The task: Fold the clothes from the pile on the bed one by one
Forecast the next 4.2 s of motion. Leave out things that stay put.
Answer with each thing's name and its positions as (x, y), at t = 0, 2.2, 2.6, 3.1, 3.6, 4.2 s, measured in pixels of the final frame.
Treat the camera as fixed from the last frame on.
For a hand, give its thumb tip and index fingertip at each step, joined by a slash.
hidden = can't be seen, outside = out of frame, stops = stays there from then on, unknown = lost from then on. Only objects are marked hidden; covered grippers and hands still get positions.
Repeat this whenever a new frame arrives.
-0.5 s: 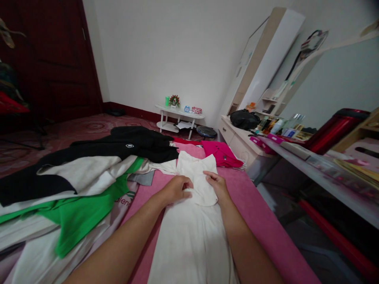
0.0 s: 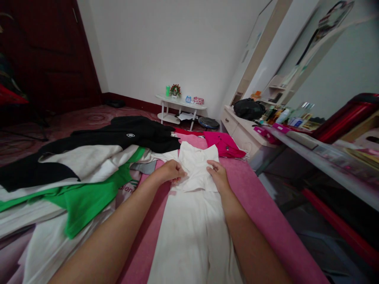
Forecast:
white shirt with yellow and pink lettering: (194, 205) (205, 252) (204, 239) (204, 238) (212, 216) (201, 225)
left hand: (191, 176)/(184, 179) outside outside outside (185, 191)/(186, 196) (179, 244)/(179, 237)
right hand: (208, 168)/(208, 162) outside outside outside (240, 196)/(230, 193) (230, 231)/(223, 211)

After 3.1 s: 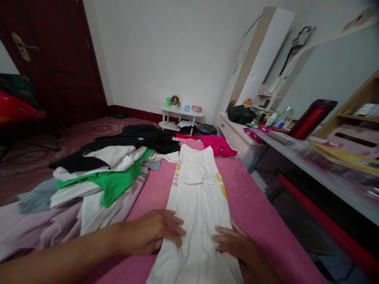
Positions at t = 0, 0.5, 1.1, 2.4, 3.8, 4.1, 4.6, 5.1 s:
white shirt with yellow and pink lettering: (198, 207) (204, 191) (197, 199) (201, 201) (195, 196) stops
left hand: (167, 246)/(185, 253) (183, 172)/(184, 177) (180, 208)/(180, 207) (204, 183)/(205, 182) (188, 168)/(191, 171) (187, 168)/(193, 169) (193, 168)/(191, 170) (190, 165)/(192, 165)
right hand: (231, 258)/(216, 252) (224, 177)/(219, 178) (217, 202)/(214, 192) (213, 166)/(214, 162) (212, 171)/(205, 163) (210, 171)/(205, 166) (209, 170)/(208, 173) (214, 169)/(212, 169)

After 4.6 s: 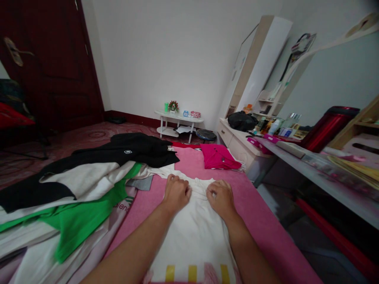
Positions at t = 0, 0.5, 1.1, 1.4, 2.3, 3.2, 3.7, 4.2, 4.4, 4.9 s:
white shirt with yellow and pink lettering: (193, 227) (194, 227) (193, 225) (193, 223) (193, 222) (195, 191) (201, 192) (206, 183) (203, 191) (230, 136)
left hand: (190, 188)/(188, 191) (186, 184)/(190, 184) (196, 194)/(196, 187) (179, 182)/(175, 172) (179, 182)/(178, 180) (167, 183)/(167, 187) (188, 187)/(188, 187) (203, 196)/(209, 195) (178, 177)/(181, 175) (185, 182)/(190, 181)
right hand: (210, 191)/(209, 194) (216, 189)/(214, 189) (208, 192)/(206, 184) (213, 191)/(212, 184) (215, 194)/(215, 195) (223, 191)/(222, 190) (211, 187)/(213, 187) (209, 190)/(206, 186) (209, 188)/(207, 185) (232, 132)/(232, 129)

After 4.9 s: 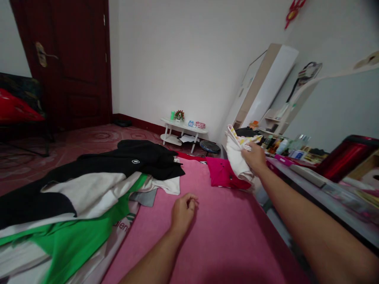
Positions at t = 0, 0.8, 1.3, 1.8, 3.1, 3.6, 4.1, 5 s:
white shirt with yellow and pink lettering: (240, 154) (219, 173) (222, 173) (227, 176) stops
black long-sleeved top: (107, 166) (107, 166) (107, 166) (107, 166) (115, 164) (121, 160) (129, 196) (131, 194)
left hand: (192, 201)/(197, 200) (194, 205)/(200, 205) (195, 206)/(200, 206) (194, 206)/(200, 206) (80, 159)/(66, 161) (122, 133)/(123, 129) (231, 250)/(238, 241) (112, 280)/(121, 276)
right hand: (244, 151)/(243, 147) (234, 171)/(239, 168) (244, 176)/(241, 174) (221, 188)/(226, 180) unknown

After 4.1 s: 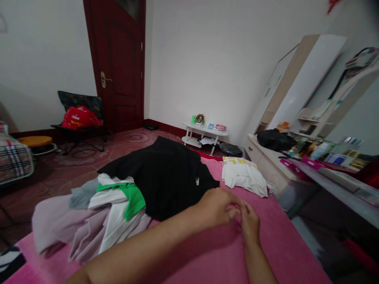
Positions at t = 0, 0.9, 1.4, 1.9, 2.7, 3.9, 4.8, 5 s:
black long-sleeved top: (166, 175) (166, 176) (173, 187) (223, 213) (233, 231) (195, 236) (198, 240) (202, 239)
left hand: (237, 217)/(244, 214) (162, 212)/(165, 214) unknown
right hand: (242, 203)/(238, 202) (198, 211)/(194, 203) (226, 204)/(226, 207) (257, 214)/(253, 182) (310, 199)/(298, 196) unknown

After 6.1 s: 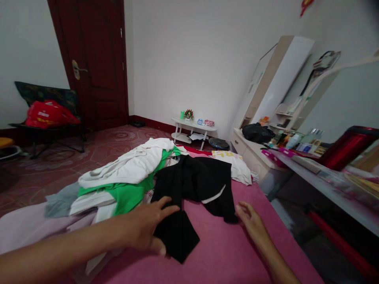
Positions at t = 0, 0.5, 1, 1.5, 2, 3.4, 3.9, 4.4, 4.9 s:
black long-sleeved top: (192, 185) (199, 176) (199, 175) (203, 179) (203, 186) (191, 181) (193, 187) (193, 190) (192, 190)
left hand: (162, 249)/(180, 208) (164, 139)/(166, 136) (190, 187)/(189, 177) (182, 191)/(189, 190) (172, 171)/(169, 170) unknown
right hand: (237, 206)/(238, 202) (229, 218)/(230, 208) (229, 212)/(240, 203) (243, 207)/(242, 208) (250, 208)/(251, 206) (227, 231)/(220, 228) (227, 216)/(211, 197) (228, 205)/(226, 199) (197, 215)/(195, 206)

